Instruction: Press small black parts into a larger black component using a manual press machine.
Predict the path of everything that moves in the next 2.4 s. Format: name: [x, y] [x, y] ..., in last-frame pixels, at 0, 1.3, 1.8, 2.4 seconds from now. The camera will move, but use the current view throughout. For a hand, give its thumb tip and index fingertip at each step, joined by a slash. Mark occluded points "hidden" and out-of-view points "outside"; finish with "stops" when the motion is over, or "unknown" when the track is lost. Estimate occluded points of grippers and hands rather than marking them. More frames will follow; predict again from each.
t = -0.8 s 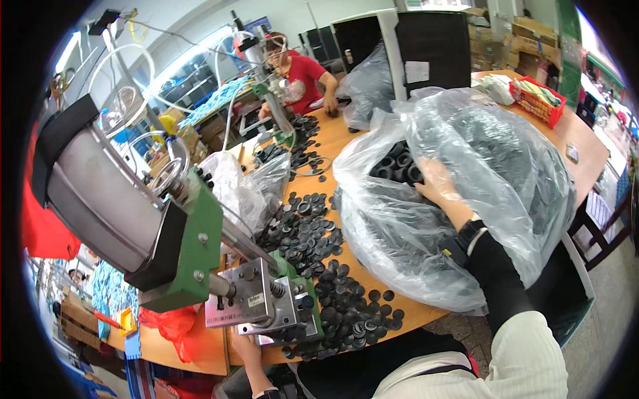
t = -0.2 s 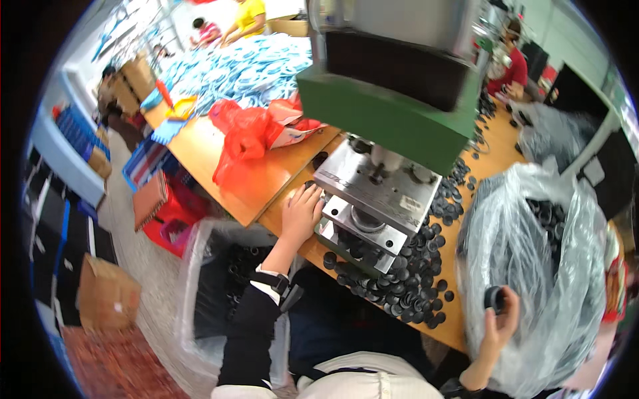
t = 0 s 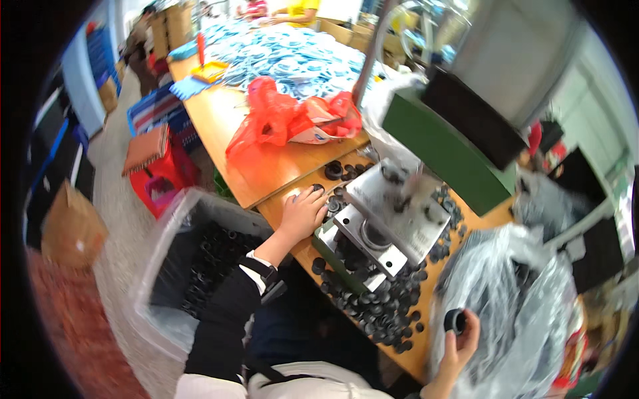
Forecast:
black plastic ring cap: [454, 320] [392, 249] [382, 243] hidden
black plastic ring cap: [375, 234] [259, 264] hidden hidden
left hand: [325, 209]/[325, 197] [274, 263]/[261, 252] [251, 257]/[241, 246] [307, 217]/[308, 196]
right hand: [449, 333]/[467, 312] [383, 260]/[407, 239] [371, 254]/[394, 235] [394, 285]/[433, 255]

